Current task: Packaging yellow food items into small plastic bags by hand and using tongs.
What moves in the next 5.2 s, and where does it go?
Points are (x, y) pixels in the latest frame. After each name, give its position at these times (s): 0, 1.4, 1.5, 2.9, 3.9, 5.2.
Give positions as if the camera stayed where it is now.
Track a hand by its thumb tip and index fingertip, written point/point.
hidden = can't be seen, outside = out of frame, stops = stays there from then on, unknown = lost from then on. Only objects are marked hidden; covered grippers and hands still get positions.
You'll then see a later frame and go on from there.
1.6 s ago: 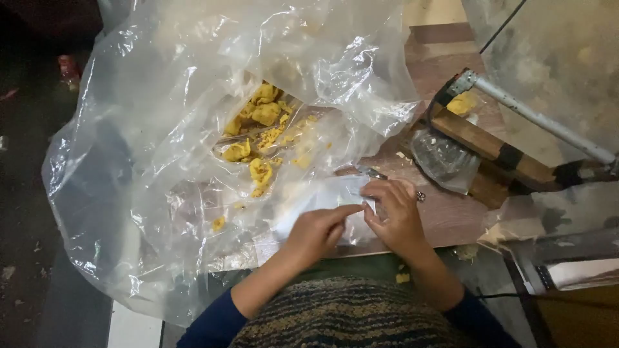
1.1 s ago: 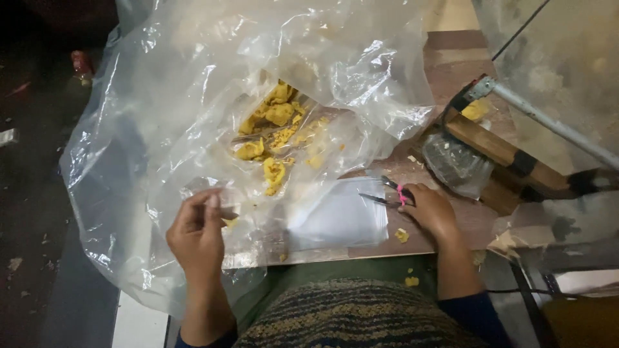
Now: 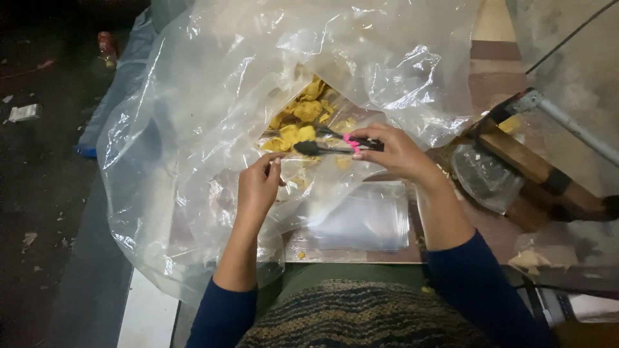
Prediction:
metal tongs with pink band: (346, 144) (324, 145) (323, 152) (342, 148) (331, 130) (383, 174)
small clear plastic bag: (293, 176) (284, 171) (281, 172) (283, 171) (283, 177) (305, 158)
left hand: (278, 164)/(285, 159) (262, 164)/(271, 153) (259, 165)/(267, 152) (261, 162)/(273, 154) (260, 172)/(269, 162) (286, 145)/(296, 130)
right hand: (355, 158)/(353, 138) (337, 152)/(334, 145) (337, 158)/(335, 151) (356, 159)/(348, 137) (338, 138)/(337, 129) (391, 189)/(385, 158)

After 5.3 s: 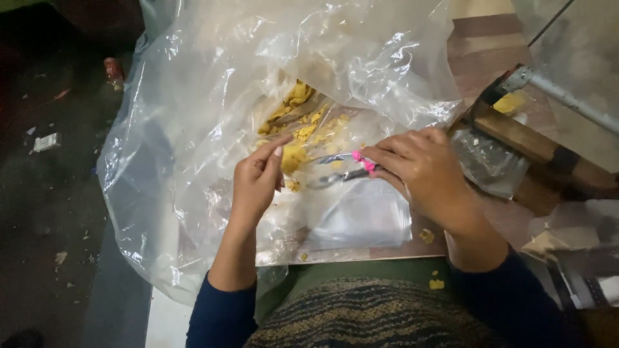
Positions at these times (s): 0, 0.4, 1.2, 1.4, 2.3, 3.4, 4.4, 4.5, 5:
metal tongs with pink band: (360, 164) (333, 150) (287, 103) (302, 115) (368, 155) (422, 195) (395, 205) (393, 203) (428, 176)
small clear plastic bag: (293, 161) (290, 171) (263, 198) (261, 203) (304, 190) (320, 193) (313, 207) (313, 208) (320, 213)
yellow chip: hidden hidden hidden hidden (318, 155) (361, 199) (361, 199) (358, 194) (383, 158)
left hand: (276, 151)/(287, 136) (310, 186)/(267, 149) (267, 200)/(254, 180) (254, 196)/(247, 178) (294, 183)/(286, 165) (290, 158)/(318, 157) (311, 192)/(308, 177) (310, 192)/(306, 177) (329, 212)/(316, 180)
right hand: (372, 172)/(364, 151) (351, 152)/(346, 140) (301, 110)/(301, 109) (317, 123)/(321, 121) (390, 156)/(377, 152) (434, 207)/(429, 189) (406, 222)/(402, 200) (403, 218)/(400, 198) (438, 195)/(433, 180)

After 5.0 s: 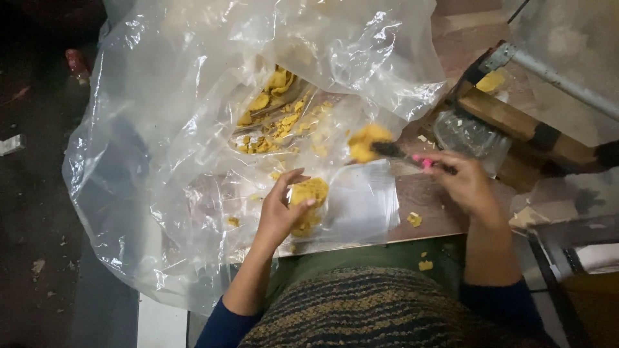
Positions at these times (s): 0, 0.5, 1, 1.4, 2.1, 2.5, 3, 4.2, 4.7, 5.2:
metal tongs with pink band: (414, 159) (401, 181) (424, 162) (428, 174) (461, 174) stops
small clear plastic bag: (308, 204) (332, 201) (339, 193) (356, 193) (378, 191) (391, 186) (432, 171) (484, 175) (500, 155) (510, 135)
yellow chip: (368, 143) (347, 183) (343, 174) (359, 170) hidden hidden hidden hidden hidden hidden
left hand: (316, 202)/(302, 170) (334, 218)/(322, 177) (344, 209)/(331, 176) (362, 204)/(347, 164) (392, 200)/(375, 163) (398, 175)/(388, 154) (420, 144)/(427, 134) (482, 133)/(493, 120) (490, 118)/(486, 116) (519, 77)/(512, 81)
right hand: (425, 177)/(419, 163) (416, 186)/(405, 179) (440, 175)/(429, 156) (413, 189)/(421, 145) (386, 173)/(387, 168) (395, 164)/(396, 160) (444, 151)/(450, 153) (538, 147)/(531, 132) (554, 147)/(543, 146) (583, 116)/(575, 118)

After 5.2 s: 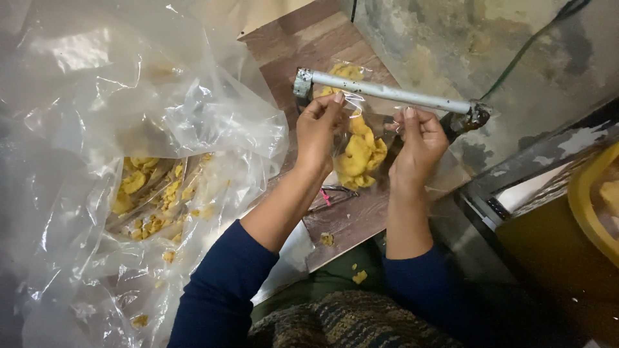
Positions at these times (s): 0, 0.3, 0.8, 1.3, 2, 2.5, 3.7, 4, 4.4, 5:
small clear plastic bag: (361, 147) (361, 147) (340, 178) (309, 194) (279, 201) outside hidden hidden hidden hidden
small clear plastic bag: hidden hidden hidden hidden hidden hidden hidden (267, 237) (264, 236) (258, 247)
left hand: (340, 96)/(341, 98) (338, 96)/(338, 97) (317, 154)/(318, 156) (291, 216)/(281, 135) (252, 194)/(244, 164) (308, 220)/(317, 172) (257, 238)/(257, 221) (272, 272)/(247, 242) (263, 258)/(245, 233) (222, 259)/(234, 257)
right hand: (411, 110)/(407, 114) (412, 110)/(407, 112) (394, 149)/(380, 160) (300, 218)/(329, 169) (305, 226)/(314, 184) (615, 215)/outside (332, 223)/(328, 220) (268, 264)/(258, 232) (267, 234)/(264, 227) (294, 213)/(296, 213)

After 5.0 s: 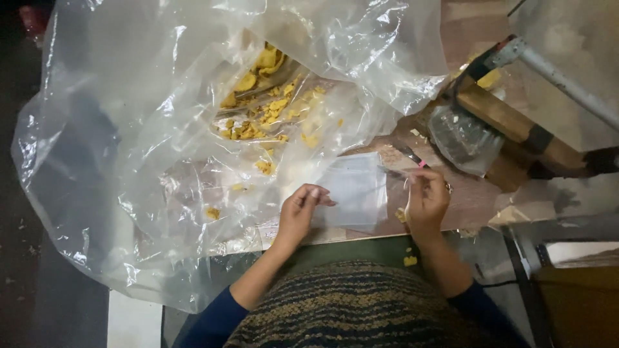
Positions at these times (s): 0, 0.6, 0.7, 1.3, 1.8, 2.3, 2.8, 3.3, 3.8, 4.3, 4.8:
metal tongs with pink band: (416, 162) (416, 162) (416, 162) (406, 164) (400, 156) (332, 76) (314, 96) (343, 113) (336, 111) (332, 160) (344, 139)
small clear plastic bag: (360, 193) (337, 205) (346, 206) (319, 205) (232, 225) (229, 225) (231, 224) (243, 208) (244, 170) (284, 153) (255, 162)
left hand: (317, 190)/(327, 193) (338, 203)/(329, 205) (352, 213)/(338, 214) (307, 190)/(314, 179) (210, 199)/(212, 189) (212, 208)/(218, 199) (216, 203)/(223, 194) (228, 188)/(234, 177) (229, 156)/(233, 139) (276, 144)/(275, 130) (246, 147)/(247, 128)
right hand: (410, 177)/(409, 177) (344, 215)/(353, 200) (339, 223)/(357, 221) (403, 182)/(417, 149) (390, 181)/(398, 143) (301, 71)/(284, 44) (310, 112)/(306, 77) (339, 128)/(345, 91) (334, 128)/(331, 104) (331, 174)/(326, 153) (345, 163)/(339, 133)

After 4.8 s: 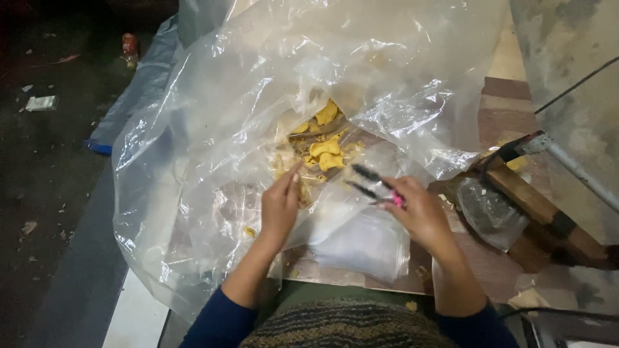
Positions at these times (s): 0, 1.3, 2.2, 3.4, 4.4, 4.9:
metal tongs with pink band: (381, 190) (368, 209) (370, 231) (378, 248) (362, 156) (395, 192)
small clear plastic bag: (305, 193) (328, 185) (308, 179) (327, 263) (295, 240) (307, 237)
yellow chip: hidden (321, 154) (321, 154) (321, 154) (322, 148) (351, 193)
left hand: (299, 180)/(303, 164) (348, 197)/(353, 181) (296, 178)/(283, 154) (322, 274)/(331, 253) (295, 242)/(293, 207) (312, 253)/(312, 210)
right hand: (382, 211)/(380, 183) (376, 227)/(373, 211) (370, 235)/(363, 225) (389, 256)/(370, 236) (364, 167)/(364, 148) (400, 203)/(389, 185)

